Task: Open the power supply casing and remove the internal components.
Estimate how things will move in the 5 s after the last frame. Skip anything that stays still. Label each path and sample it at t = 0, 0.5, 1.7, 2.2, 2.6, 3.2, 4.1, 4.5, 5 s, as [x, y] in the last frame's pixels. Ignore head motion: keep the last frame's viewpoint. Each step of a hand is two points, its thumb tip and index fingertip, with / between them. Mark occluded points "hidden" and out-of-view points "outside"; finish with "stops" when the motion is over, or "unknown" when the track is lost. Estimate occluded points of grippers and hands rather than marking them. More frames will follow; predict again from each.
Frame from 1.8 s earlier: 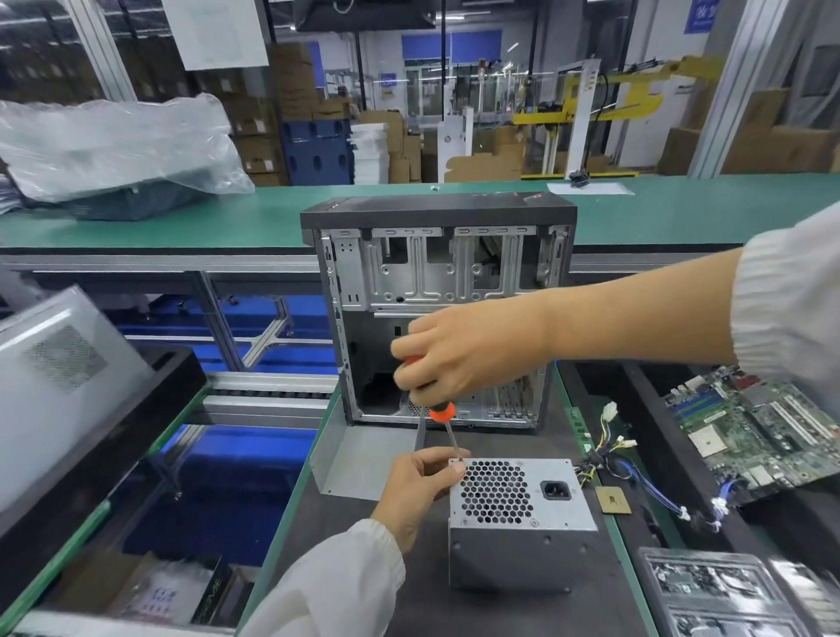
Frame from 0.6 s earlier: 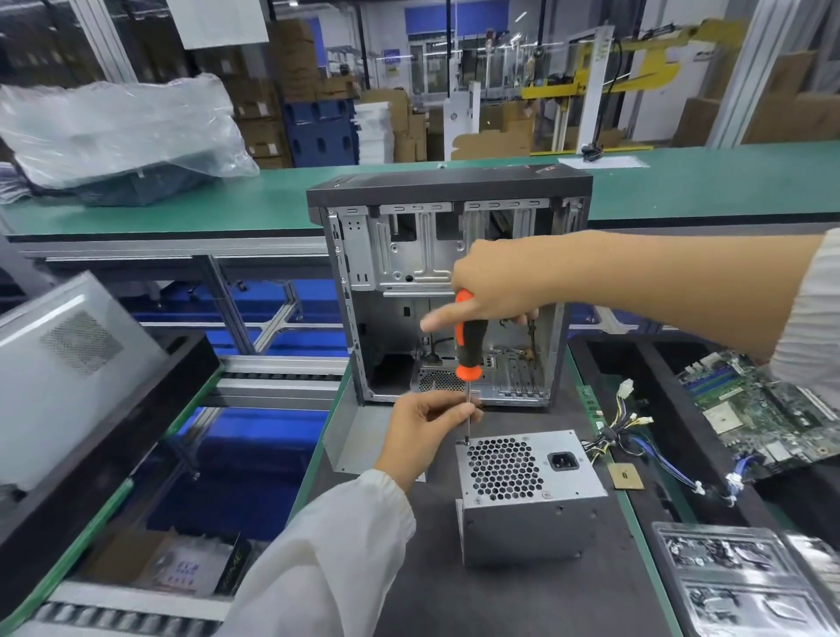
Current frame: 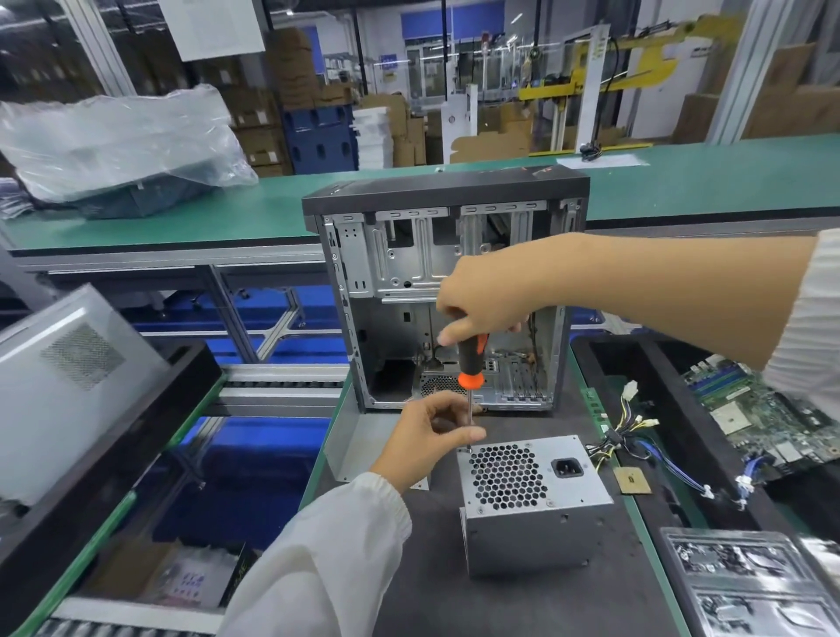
orange and black screwdriver: [471, 361] [460, 353] [549, 360] [537, 359] [541, 358] [554, 359] [530, 358] [531, 361] [526, 354]
left hand: [486, 432]/[477, 420] [473, 440]/[470, 441] [536, 433]/[545, 428] [541, 402]/[541, 403] [546, 403]/[541, 406] [551, 390]/[560, 392] [547, 385]/[528, 395] [552, 391]/[554, 388] [540, 387]/[549, 385]
right hand: [437, 339]/[474, 324] [430, 330]/[464, 313] [520, 333]/[561, 323] [531, 351]/[528, 328] [507, 321]/[546, 323] [532, 332]/[561, 336] [497, 356]/[544, 318] [527, 346]/[514, 341] [515, 329]/[511, 324]

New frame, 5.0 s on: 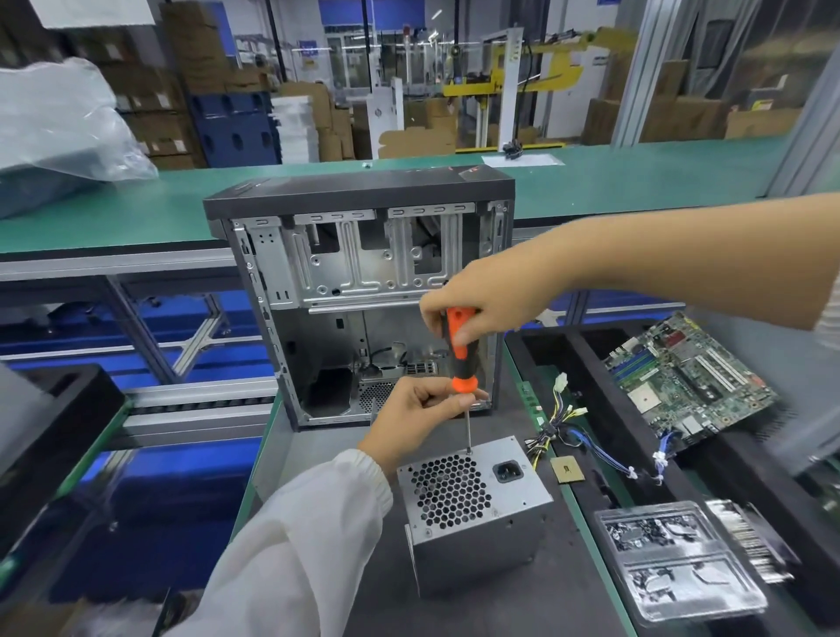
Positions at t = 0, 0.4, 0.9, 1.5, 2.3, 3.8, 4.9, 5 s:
orange and black screwdriver: [463, 365] [470, 366] [478, 360] [488, 359] [522, 420] [502, 429] [509, 420] [508, 420]
left hand: [479, 396]/[488, 392] [491, 404]/[471, 401] [476, 453]/[471, 447] [475, 447]/[467, 446] [510, 495]/[517, 478] [509, 477]/[516, 477] [507, 475]/[508, 483] [508, 478]/[518, 480]
right hand: [451, 339]/[446, 334] [461, 346]/[459, 336] [472, 339]/[460, 338] [481, 338]/[463, 337] [505, 382]/[502, 386] [460, 402]/[527, 378] [509, 394]/[499, 375] [519, 395]/[481, 384]

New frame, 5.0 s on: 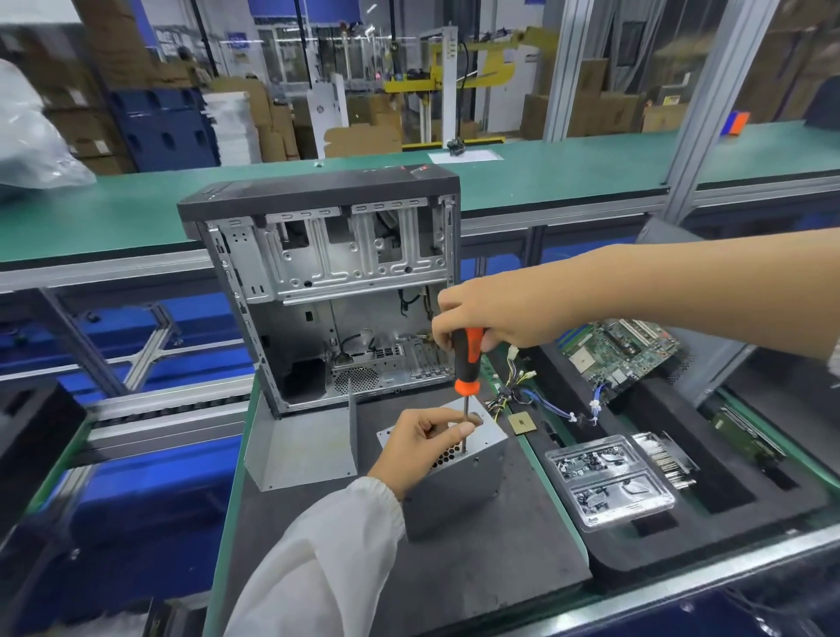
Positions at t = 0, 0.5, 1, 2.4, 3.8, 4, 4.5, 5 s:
orange and black screwdriver: [467, 369] [465, 374] [476, 379] [403, 366] [410, 390] [412, 389] [419, 386] [412, 393]
left hand: [472, 421]/[480, 422] [483, 427]/[458, 434] [478, 424]/[479, 422] [367, 457]/[361, 457] [403, 450]/[377, 472] [403, 452]/[376, 476] [409, 457]/[390, 478] [391, 440]/[393, 468]
right hand: [474, 348]/[444, 343] [457, 376]/[443, 354] [438, 375]/[461, 345] [390, 349]/[394, 335] [384, 371]/[413, 349] [386, 371]/[414, 349] [394, 364]/[422, 344] [378, 369]/[425, 342]

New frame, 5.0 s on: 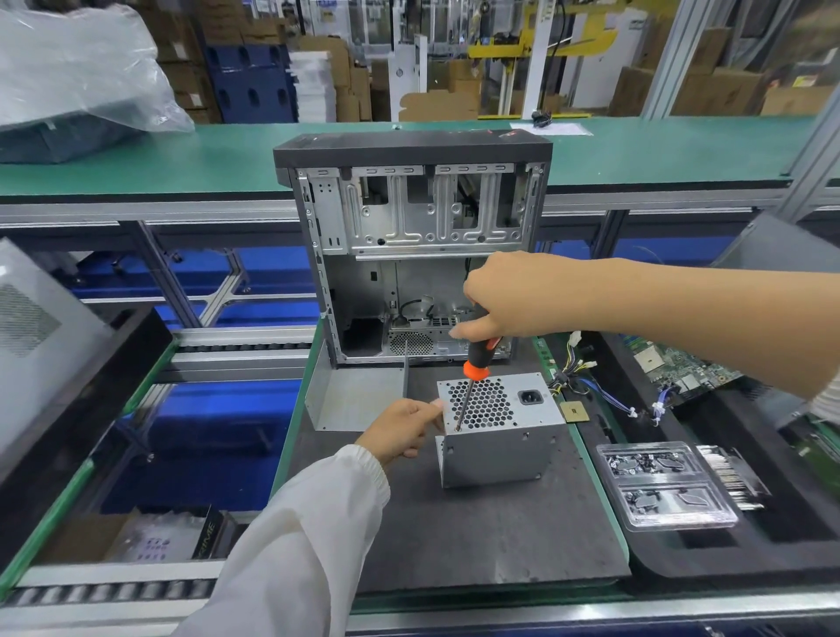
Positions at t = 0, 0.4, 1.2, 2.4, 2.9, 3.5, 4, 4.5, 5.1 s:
orange and black screwdriver: [479, 357] [461, 364] [462, 364] [463, 356] [458, 358] [473, 357] [472, 350] [472, 318] [493, 315]
left hand: [445, 403]/[444, 429] [473, 402]/[483, 387] [465, 390]/[475, 375] [476, 384]/[484, 386] [476, 383]/[477, 390] [487, 382]/[488, 391] [463, 427]/[454, 426] [461, 420]/[455, 421] [448, 405]/[436, 418]
right hand: [448, 329]/[499, 309] [457, 361]/[443, 346] [467, 345]/[441, 349] [454, 330]/[448, 316] [466, 339]/[435, 327] [438, 332]/[495, 320] [476, 334]/[450, 325] [459, 292]/[460, 284] [474, 265]/[528, 264]

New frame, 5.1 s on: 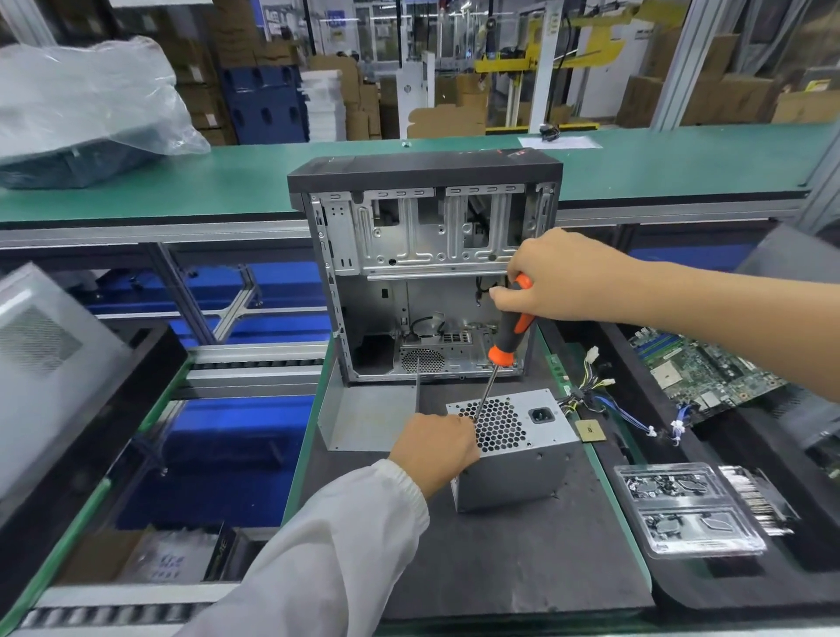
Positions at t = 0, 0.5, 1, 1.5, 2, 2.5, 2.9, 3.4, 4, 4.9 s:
orange and black screwdriver: [507, 340] [460, 376] [474, 393] [556, 364] [568, 397] [578, 396] [574, 372] [584, 314] [562, 337] [544, 335]
left hand: [461, 427]/[450, 441] [332, 488]/[336, 481] [313, 472]/[358, 480] [422, 423]/[434, 436] [470, 429]/[481, 435] [473, 436]/[485, 437] [469, 424]/[470, 434] [520, 413]/[517, 388] [532, 421]/[531, 403] [527, 372]/[547, 368]
right hand: [487, 289]/[542, 289] [463, 367]/[491, 356] [484, 401]/[501, 403] [552, 391]/[563, 383] [542, 410]/[556, 422] [551, 394]/[557, 420] [565, 379]/[583, 380] [578, 284]/[593, 287] [547, 301]/[567, 302] [546, 324]/[531, 311]

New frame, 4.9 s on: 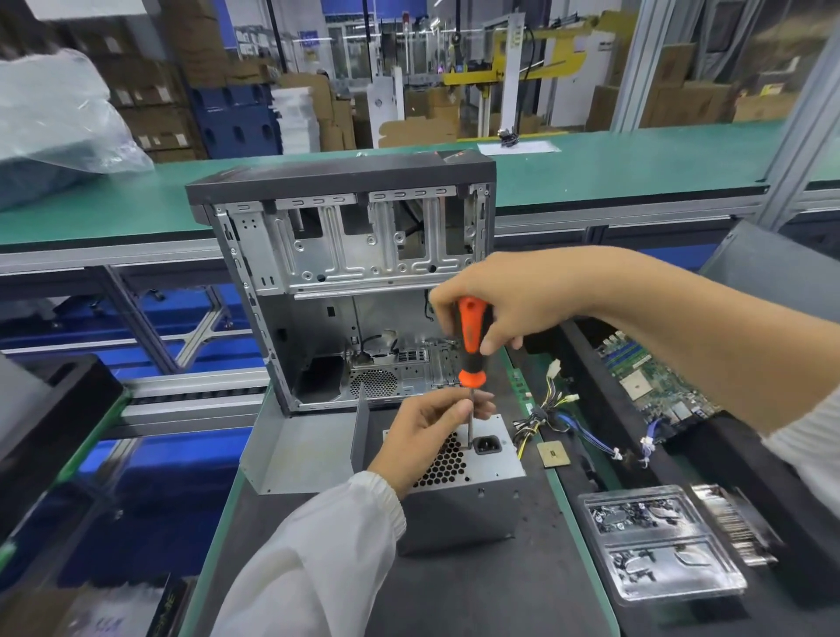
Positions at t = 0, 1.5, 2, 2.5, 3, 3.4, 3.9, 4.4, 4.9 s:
orange and black screwdriver: [472, 359] [479, 365] [474, 362] [473, 364] [477, 362] [470, 365] [453, 373] [472, 355] [494, 326]
left hand: [466, 399]/[488, 393] [475, 419]/[490, 425] [476, 418]/[490, 428] [476, 415]/[492, 426] [478, 416]/[491, 427] [480, 414]/[495, 424] [481, 414]/[498, 435] [467, 446]/[480, 427] [462, 418]/[467, 426]
right hand: [475, 345]/[455, 331] [449, 368]/[441, 320] [424, 345]/[484, 317] [454, 339]/[458, 326] [476, 354]/[446, 325] [452, 365]/[439, 315] [422, 369]/[450, 333] [447, 320]/[476, 310] [472, 286]/[502, 281]

